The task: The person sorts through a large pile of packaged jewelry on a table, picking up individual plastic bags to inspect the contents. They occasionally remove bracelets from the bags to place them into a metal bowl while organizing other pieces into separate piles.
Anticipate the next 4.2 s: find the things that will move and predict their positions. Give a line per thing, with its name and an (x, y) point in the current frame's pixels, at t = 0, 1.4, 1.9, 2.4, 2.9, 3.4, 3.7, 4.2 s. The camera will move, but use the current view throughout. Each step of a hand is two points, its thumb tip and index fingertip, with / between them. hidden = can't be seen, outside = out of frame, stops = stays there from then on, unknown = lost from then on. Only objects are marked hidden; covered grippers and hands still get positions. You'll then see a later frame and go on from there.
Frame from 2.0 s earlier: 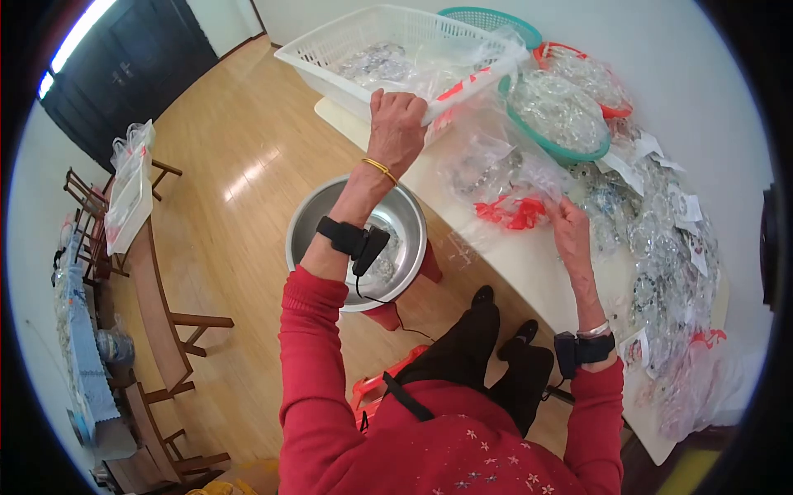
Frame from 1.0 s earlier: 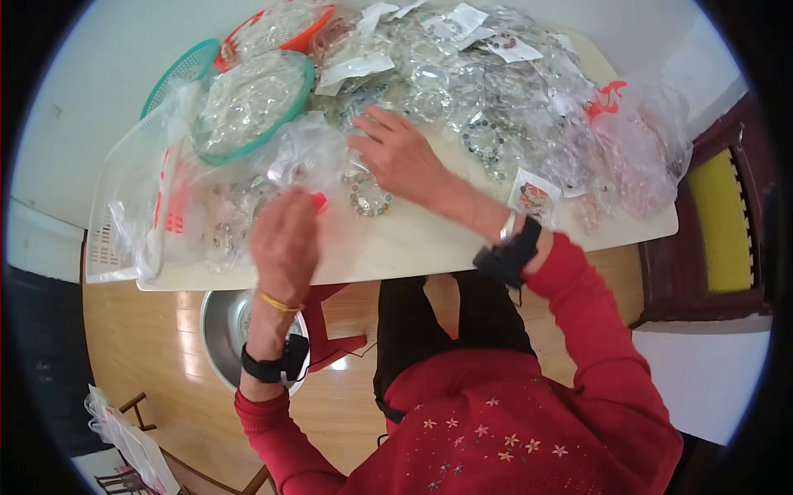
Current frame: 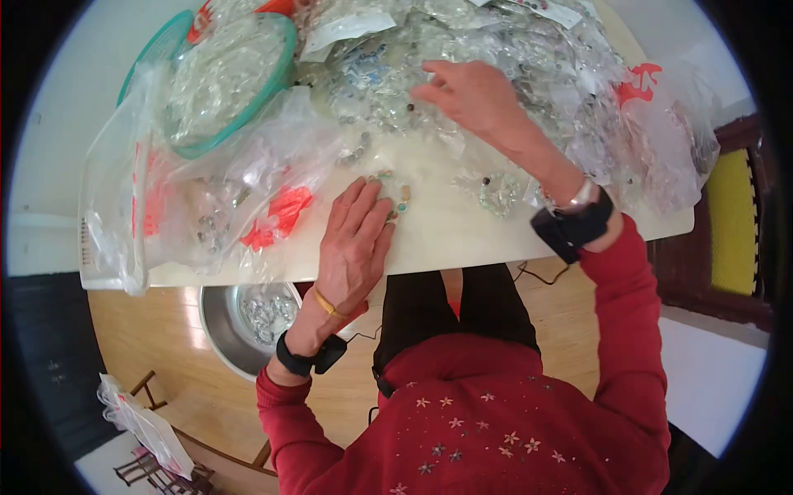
bagged multicolored bead bracelet: (389, 194) hidden (351, 231) (363, 200) (367, 200) (374, 199) (386, 184) (421, 161)
left hand: (390, 228)/(391, 204) (341, 257)/(348, 247) (271, 271)/(274, 248) (212, 250)/(202, 233) (236, 238)/(218, 216) (209, 233)/(200, 225) (212, 227)/(203, 219) (356, 242)/(354, 232)
right hand: (437, 99)/(438, 67) (389, 248)/(381, 229) (341, 243)/(332, 231) (376, 229)/(357, 208) (383, 232)/(363, 214) (391, 217)/(379, 197) (403, 204)/(402, 187) (451, 153)/(443, 143)

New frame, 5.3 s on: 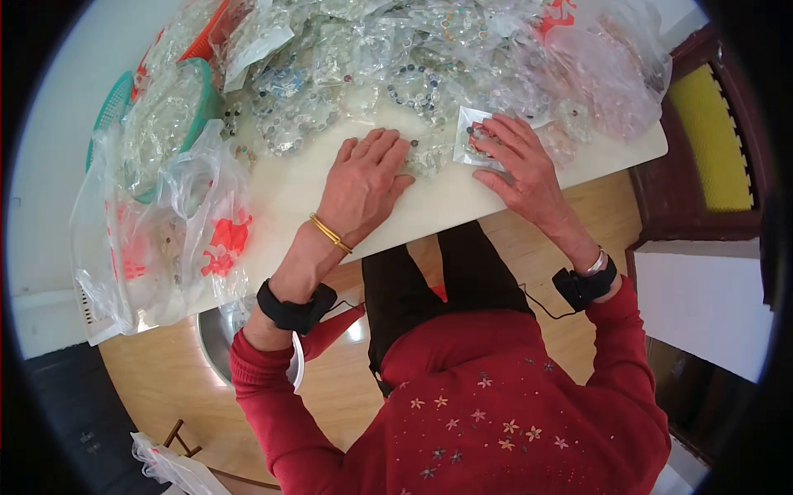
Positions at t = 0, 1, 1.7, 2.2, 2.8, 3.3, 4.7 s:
bagged translucent bracelet: (369, 114) (324, 89) (329, 108) (159, 22) hidden hidden hidden
bagged pale green bracelet with dark bead: (428, 151) (428, 151) (428, 151) (428, 151) (428, 151) (425, 158) (390, 86)
left hand: (403, 178)/(404, 146) (304, 110)/(316, 103) (321, 126)/(325, 126) (161, 31)/(177, 19) (349, 117)/(332, 87) (437, 203)/(435, 175) (378, 125)/(373, 108)
right hand: (487, 168)/(484, 139) (484, 164)/(483, 138) (464, 139)/(462, 110) (258, 23)/(256, 2) (387, 92)/(376, 78) (399, 57)/(401, 45) (428, 80)/(418, 94)

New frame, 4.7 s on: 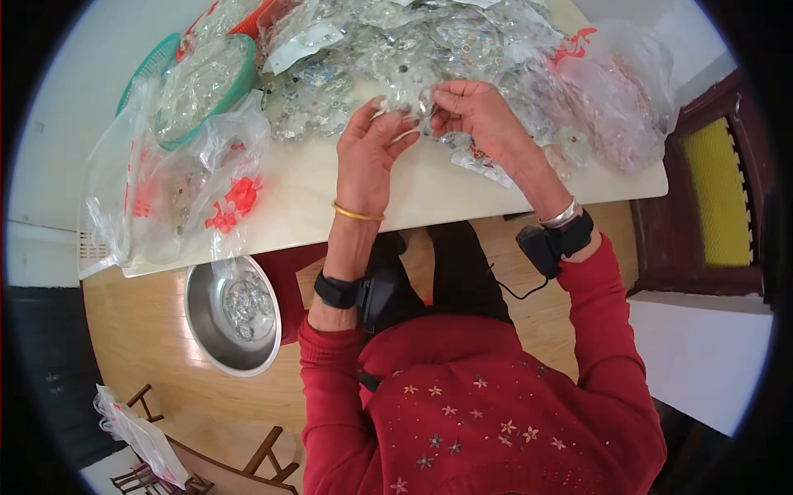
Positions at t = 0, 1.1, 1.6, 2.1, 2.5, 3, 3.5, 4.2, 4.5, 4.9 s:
white packet with red bracelet: (477, 157) (477, 157) (484, 148) (477, 150) (419, 144) (409, 142) (409, 142) (409, 142) (409, 142) hidden
bagged blue bead bracelet: hidden (417, 115) (439, 130) (445, 114) (418, 121) (385, 132) (385, 132) (385, 132) hidden hidden
bagged pink bead bracelet: (553, 165) (553, 165) (553, 165) (553, 165) (553, 164) (553, 164) (523, 183) (518, 154) (515, 167) (572, 109)
left hand: (389, 116)/(388, 103) (375, 117)/(377, 105) (422, 140)/(428, 121) (449, 156)/(464, 135) (406, 151)/(414, 128) (528, 203)/(547, 178) (522, 204)/(531, 185) (496, 144)/(507, 146) (524, 164)/(525, 162) (594, 97)/(585, 103)
right hand: (438, 86)/(428, 98) (459, 104)/(451, 104) (499, 182)/(499, 174) (493, 187)/(491, 179) (557, 185)/(560, 176) (569, 183)/(580, 169) (578, 189)/(585, 172) (550, 162)/(536, 152) (551, 170)/(542, 163) (581, 191)/(585, 177)

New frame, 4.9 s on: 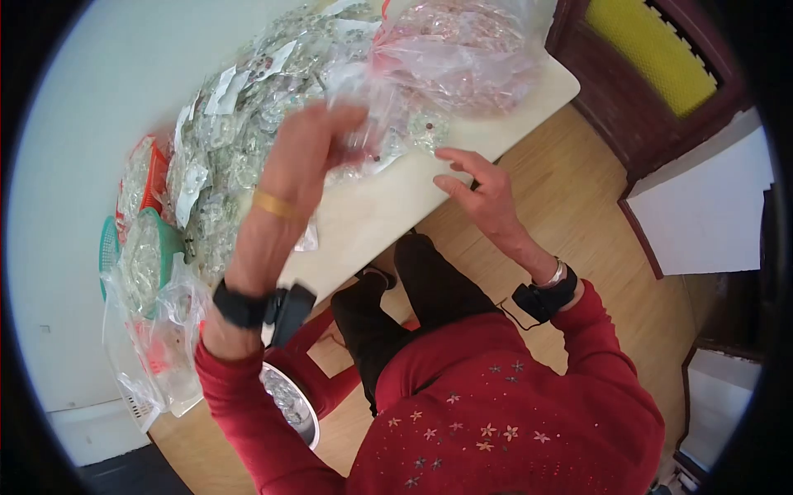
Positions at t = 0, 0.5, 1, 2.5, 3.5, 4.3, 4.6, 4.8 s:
bagged pale green bracelet with red bead: (428, 130) (415, 138) (371, 228) hidden hidden hidden hidden hidden
bagged pale pink bracelet: hidden hidden (398, 105) (300, 191) hidden hidden hidden hidden
large plastic bag of pink bracelets: (461, 56) (461, 56) (461, 56) (461, 56) (443, 67) (441, 45) stops
left hand: (357, 102)/(365, 109) (379, 125)/(370, 94) (321, 192)/(320, 161) (282, 205)/(289, 201) (348, 208)/(338, 191) (286, 223)/(261, 202) (344, 219)/(337, 194) (320, 220)/(312, 199)
right hand: (440, 179)/(439, 161) (418, 161)/(417, 131) (390, 166)/(385, 147) (313, 170)/(311, 172) outside (339, 127)/(324, 113) (309, 130)/(288, 120) (304, 114)/(292, 105)

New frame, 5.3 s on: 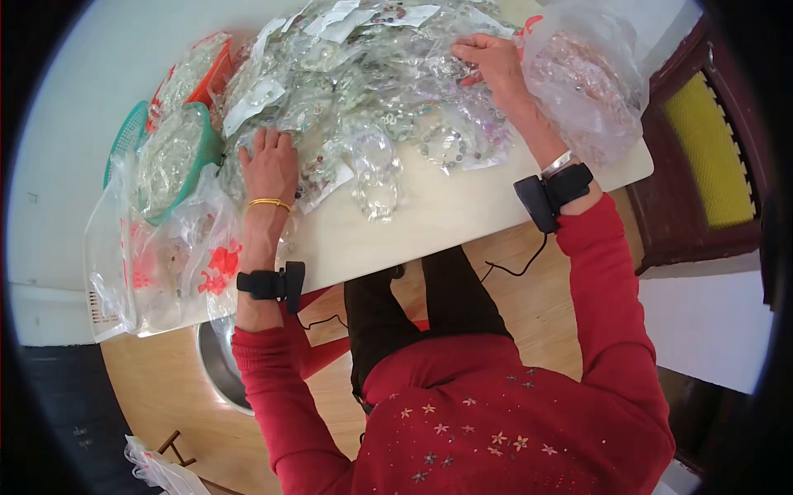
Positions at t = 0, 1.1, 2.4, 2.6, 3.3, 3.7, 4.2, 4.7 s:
bagged purple bead bracelet: (493, 126) (493, 126) (479, 136) (477, 137) (426, 109) (431, 138) (445, 138) (517, 105)
left hand: (291, 149)/(285, 138) (337, 155)/(345, 137) (391, 208)/(389, 208) (402, 217)/(399, 209) (396, 211)/(393, 197) (399, 149)/(405, 139) (410, 144)/(418, 139) (403, 159)/(412, 153)
right hand: (454, 45)/(451, 46) (485, 38)/(476, 20) (514, 122)/(523, 98) (488, 142)/(492, 113) (455, 117)/(453, 102) (443, 144)/(437, 124) (456, 143)/(447, 128) (510, 115)/(505, 114)

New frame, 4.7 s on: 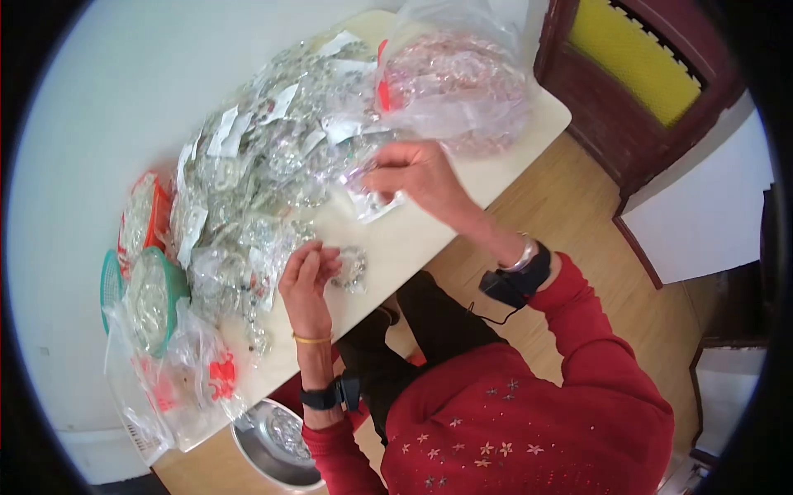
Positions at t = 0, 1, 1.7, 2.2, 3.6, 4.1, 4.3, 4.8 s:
bagged blue bead bracelet: hidden hidden hidden hidden (244, 320) (241, 316) (240, 306) (232, 307)
bagged gray bead bracelet: (348, 269) (345, 253) (259, 225) hidden hidden hidden hidden hidden
left hand: (312, 254)/(319, 244) (349, 276)/(342, 246) (244, 239)/(239, 219) (257, 295)/(249, 280) (287, 331)/(281, 327) (262, 329)/(251, 327) (258, 323)/(254, 319) (222, 328)/(224, 319)
right hand: (374, 179)/(372, 179) (505, 44)/(501, 29) (340, 232)/(320, 206) (338, 229)/(328, 211) (322, 301)/(304, 298) (318, 296)/(302, 292) (319, 295)/(302, 292) (321, 289)/(304, 285)

